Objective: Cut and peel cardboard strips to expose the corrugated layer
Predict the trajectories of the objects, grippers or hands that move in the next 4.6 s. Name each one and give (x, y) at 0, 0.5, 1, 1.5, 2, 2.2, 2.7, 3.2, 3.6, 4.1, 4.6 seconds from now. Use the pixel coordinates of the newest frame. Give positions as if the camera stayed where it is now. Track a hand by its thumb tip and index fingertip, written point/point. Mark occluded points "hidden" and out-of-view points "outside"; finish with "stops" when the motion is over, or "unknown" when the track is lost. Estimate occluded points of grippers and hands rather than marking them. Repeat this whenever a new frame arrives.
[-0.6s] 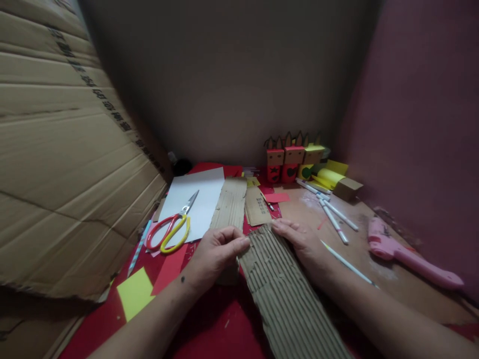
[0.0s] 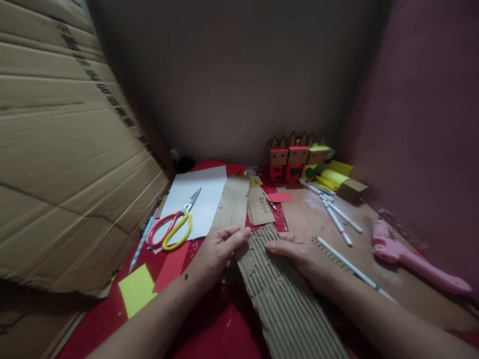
long corrugated cardboard strip: (286, 297) (285, 291) (288, 253) (282, 248) (273, 256) (259, 247) (254, 243) (237, 225) (236, 233) (231, 243) (247, 227)
short corrugated cardboard piece: hidden hidden hidden hidden (319, 331) (319, 331) (319, 331) (319, 331) (319, 331) (307, 319) (231, 311)
left hand: (251, 232)/(251, 246) (225, 210)/(223, 216) (235, 227)/(228, 201) (268, 271)/(292, 262) (254, 234)/(250, 217) (248, 226)/(240, 204) (249, 226)/(253, 220) (236, 217)/(238, 213) (233, 218)/(236, 211) (231, 219)/(235, 218) (247, 236)/(250, 236)
right hand: (267, 245)/(256, 251) (277, 273)/(271, 269) (286, 229)/(277, 223) (285, 229)/(270, 213) (277, 240)/(263, 223) (272, 251)/(257, 233) (265, 265)/(252, 245) (287, 218)/(280, 209) (332, 325)/(291, 252) (331, 307)/(282, 263) (266, 313)/(217, 319)

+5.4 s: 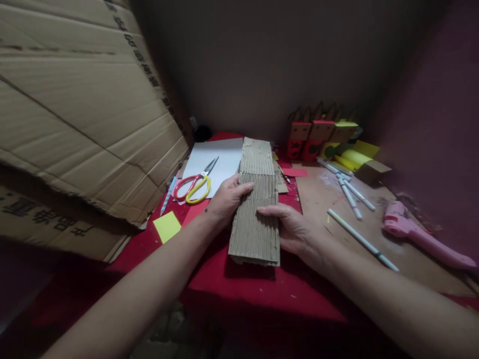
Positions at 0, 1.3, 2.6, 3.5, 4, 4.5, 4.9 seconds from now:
long corrugated cardboard strip: (257, 172) (263, 173) (306, 156) (307, 155) (302, 162) (302, 158) (303, 157)
short corrugated cardboard piece: (255, 217) (261, 222) (292, 207) (298, 206) stops
left hand: (257, 184)/(259, 176) (264, 190)/(255, 165) (279, 226)/(280, 224) (281, 220)/(282, 219) stops
right hand: (258, 212)/(249, 202) (264, 217)/(254, 196) (298, 182)/(277, 172) (304, 170)/(280, 168) (298, 169)/(280, 170) (297, 170)/(281, 168) (304, 171)/(288, 165)

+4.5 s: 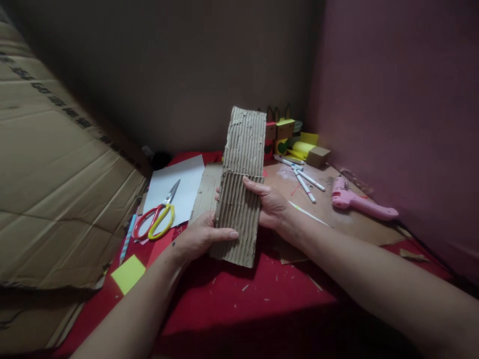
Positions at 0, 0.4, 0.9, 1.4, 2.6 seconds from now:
right hand: (241, 180)/(227, 182) (242, 181)/(230, 179) (239, 185)/(221, 188) (240, 185)/(230, 180) (242, 182)/(239, 180)

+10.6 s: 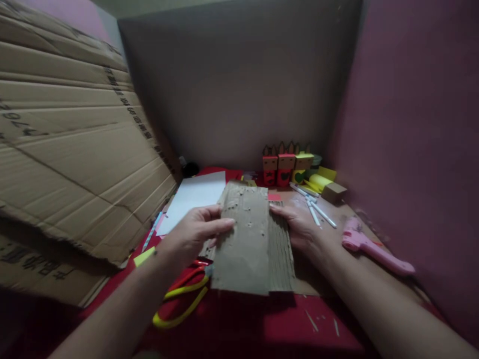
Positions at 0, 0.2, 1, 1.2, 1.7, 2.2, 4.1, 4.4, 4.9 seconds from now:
long corrugated cardboard strip: hidden hidden hidden hidden hidden hidden (264, 246) (280, 233) (275, 299)
rough corrugated cardboard offcut: (242, 239) (267, 241) (269, 244) (269, 242) (269, 238) (270, 238) hidden hidden hidden
left hand: (235, 222)/(237, 222) (260, 231)/(260, 230) (270, 236)/(264, 238) (268, 235)/(261, 238) (258, 231)/(254, 234) (261, 231)/(264, 232) (254, 242)/(254, 222) (257, 235)/(262, 217) (250, 283)/(264, 290)
right hand: (268, 212)/(261, 210) (267, 212)/(258, 211) (269, 209)/(260, 208) (270, 206)/(261, 207) (275, 212)/(270, 207) (274, 208)/(268, 202) (284, 246)/(261, 215) (268, 250)/(252, 225) (254, 282)/(253, 272)

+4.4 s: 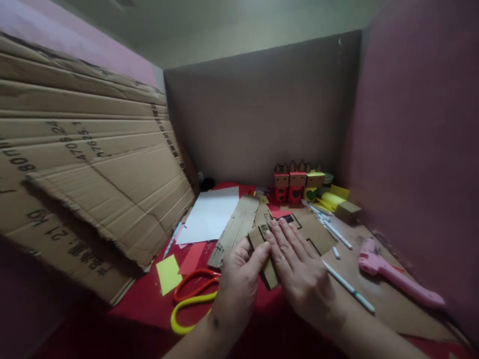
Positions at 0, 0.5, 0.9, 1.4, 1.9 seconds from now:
long corrugated cardboard strip: (292, 244) (288, 305) (295, 322) (295, 330) (289, 324)
left hand: (272, 244)/(275, 228) (266, 286)/(278, 295) (264, 298)/(263, 266) (275, 304)/(275, 316) (271, 299)/(268, 317)
right hand: (281, 260)/(267, 236) (269, 288)/(268, 279) (275, 287)/(263, 272) (279, 308)/(263, 290) (274, 303)/(259, 295)

